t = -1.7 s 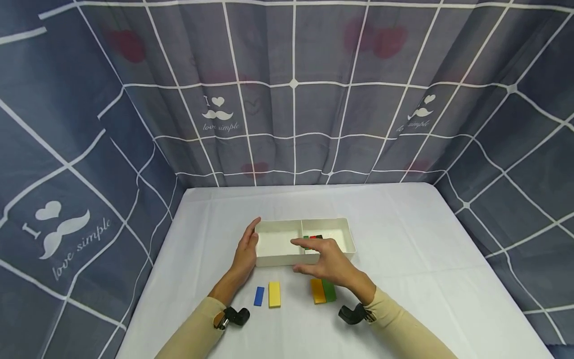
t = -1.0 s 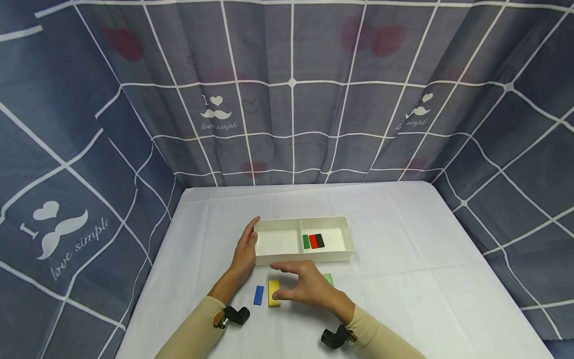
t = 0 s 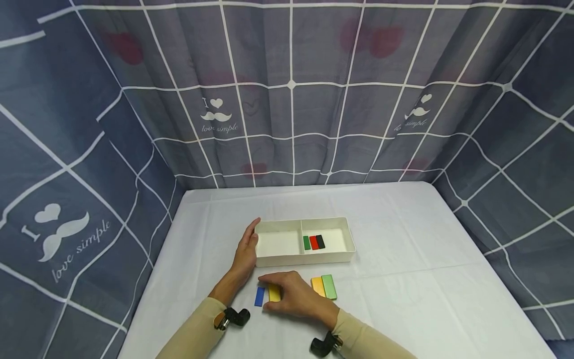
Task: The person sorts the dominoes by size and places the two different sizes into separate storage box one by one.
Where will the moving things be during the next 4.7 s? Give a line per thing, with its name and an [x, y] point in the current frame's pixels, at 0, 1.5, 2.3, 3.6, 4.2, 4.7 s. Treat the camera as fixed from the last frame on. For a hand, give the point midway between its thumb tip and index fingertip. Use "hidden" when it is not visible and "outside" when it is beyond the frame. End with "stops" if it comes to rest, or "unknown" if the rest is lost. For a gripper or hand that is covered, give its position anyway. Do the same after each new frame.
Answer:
small blue domino: [259, 296] [259, 295] [267, 284] [303, 246] [319, 238] [326, 237]
right hand: [258, 298] [253, 297] [263, 285] [301, 249] [316, 238] [323, 237]

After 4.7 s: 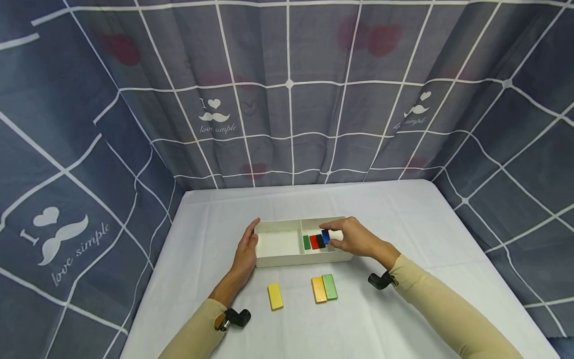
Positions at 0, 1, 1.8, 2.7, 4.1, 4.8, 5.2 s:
right hand: [323, 237] [324, 239] [324, 240] [322, 240] [346, 207] [347, 220] [347, 224]

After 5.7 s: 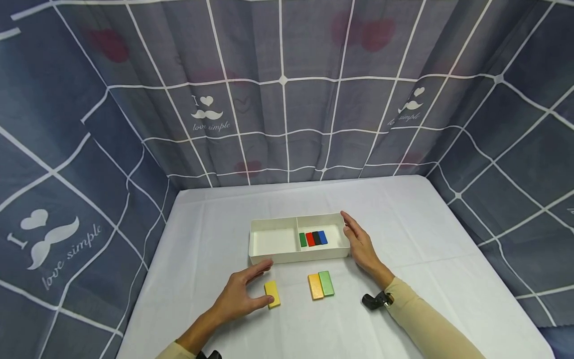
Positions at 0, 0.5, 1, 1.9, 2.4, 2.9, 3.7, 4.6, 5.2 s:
large yellow domino: [272, 293] [272, 293] [272, 293] [272, 292] [271, 292] [266, 277] [263, 253] [276, 236] [283, 233]
left hand: [270, 283] [268, 293] [267, 294] [268, 295] [267, 294] [261, 280] [258, 257] [272, 239] [281, 235]

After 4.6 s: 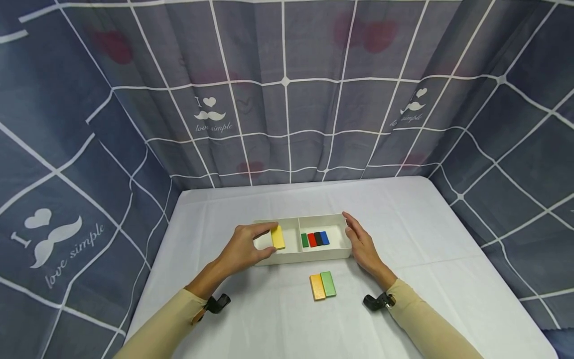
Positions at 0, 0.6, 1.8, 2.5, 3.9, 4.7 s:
large yellow domino: [278, 236] [285, 234] [291, 237] stops
left hand: [274, 239] [282, 235] [289, 238] [294, 241] [295, 237] [308, 240]

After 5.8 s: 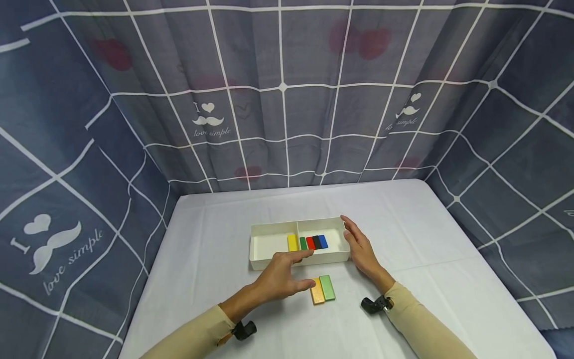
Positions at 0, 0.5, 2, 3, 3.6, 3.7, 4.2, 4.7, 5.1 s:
large orange domino: [317, 291] [317, 291] [317, 291] [315, 288] [311, 276] [310, 274] [304, 262] [289, 247] [283, 242]
left hand: [313, 270] [315, 283] [317, 292] [316, 289] [311, 278] [310, 275] [303, 265] [287, 248] [281, 243]

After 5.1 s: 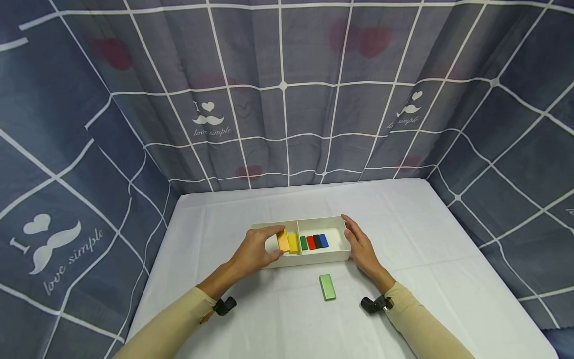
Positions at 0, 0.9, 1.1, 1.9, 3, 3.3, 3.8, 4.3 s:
left hand: [282, 243] [282, 242] [283, 242] [285, 245] [285, 246] [289, 242] [300, 238] [312, 248]

